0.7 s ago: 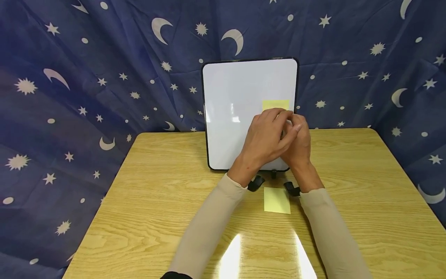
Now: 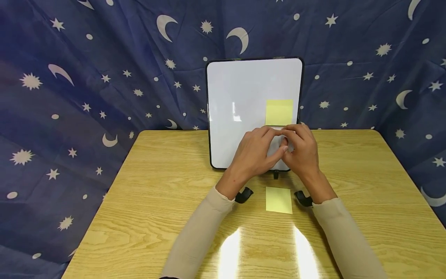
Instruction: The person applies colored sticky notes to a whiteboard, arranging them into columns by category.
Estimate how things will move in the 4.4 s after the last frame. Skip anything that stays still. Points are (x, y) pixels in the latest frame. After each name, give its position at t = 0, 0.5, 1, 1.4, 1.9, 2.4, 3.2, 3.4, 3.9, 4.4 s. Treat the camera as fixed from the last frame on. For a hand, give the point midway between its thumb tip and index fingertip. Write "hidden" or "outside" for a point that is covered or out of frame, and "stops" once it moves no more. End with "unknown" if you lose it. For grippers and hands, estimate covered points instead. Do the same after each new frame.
left hand: (281, 140) (276, 154) (272, 165) (268, 174) (269, 186) (269, 194) (270, 199) (270, 198) (270, 200) (268, 206)
right hand: (282, 134) (277, 145) (280, 156) (279, 164) (279, 179) (276, 191) (273, 199) stops

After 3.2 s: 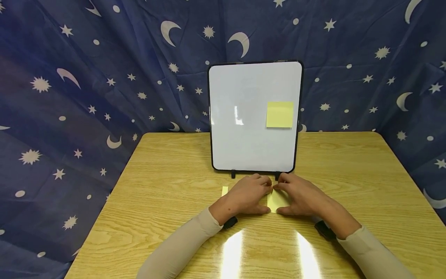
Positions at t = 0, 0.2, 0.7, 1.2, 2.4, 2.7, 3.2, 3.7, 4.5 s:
yellow square sticky note: (279, 201) (279, 201) (279, 201) (279, 201) (280, 199) (280, 196) (279, 193) stops
left hand: (271, 200) (271, 199) (271, 201) (269, 207) (269, 205) (267, 204) (268, 200) (268, 188) (275, 215)

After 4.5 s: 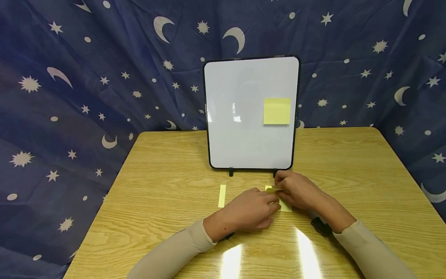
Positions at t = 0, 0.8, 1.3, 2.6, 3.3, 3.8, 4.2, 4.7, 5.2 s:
yellow square sticky note: (278, 189) (278, 188) (278, 188) (277, 187) (277, 185) (277, 183) (278, 172) (275, 166) (275, 160)
right hand: (276, 193) (275, 192) (275, 191) (279, 188) (278, 185) (275, 181) (278, 174) (278, 170) (277, 162)

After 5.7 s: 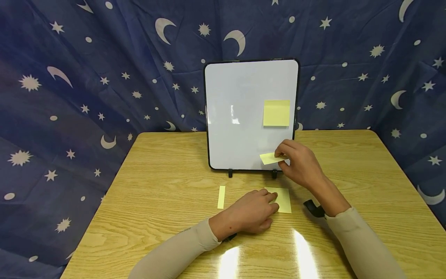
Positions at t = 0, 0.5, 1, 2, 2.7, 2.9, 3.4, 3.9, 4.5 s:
yellow square sticky note: (274, 157) (274, 151) (274, 144) (275, 138) stops
right hand: (278, 159) (280, 154) (279, 146) stops

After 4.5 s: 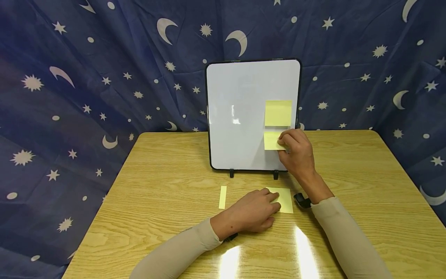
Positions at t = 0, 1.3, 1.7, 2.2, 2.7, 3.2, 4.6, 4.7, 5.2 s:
left hand: (273, 213) (273, 212) (273, 212) (273, 212) (273, 212) (272, 212) (273, 162) (272, 159) (270, 153)
right hand: (282, 144) (281, 146) (280, 146) (280, 146) (279, 148) (277, 151) stops

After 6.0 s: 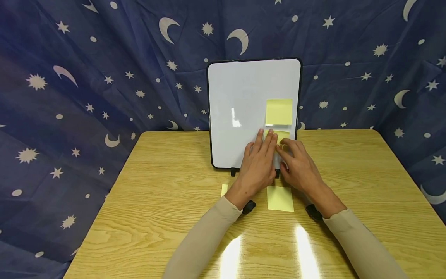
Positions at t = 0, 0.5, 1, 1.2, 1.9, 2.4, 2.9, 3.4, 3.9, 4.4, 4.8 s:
left hand: (273, 150) (277, 151) (280, 149) (281, 149) (285, 147) (283, 148) (279, 149) (276, 152) (269, 158) (261, 163) (252, 167)
right hand: (278, 153) (279, 155) (279, 156) (279, 156) (280, 159) (278, 158) (278, 155) (277, 154) (274, 157) (268, 162) (265, 165)

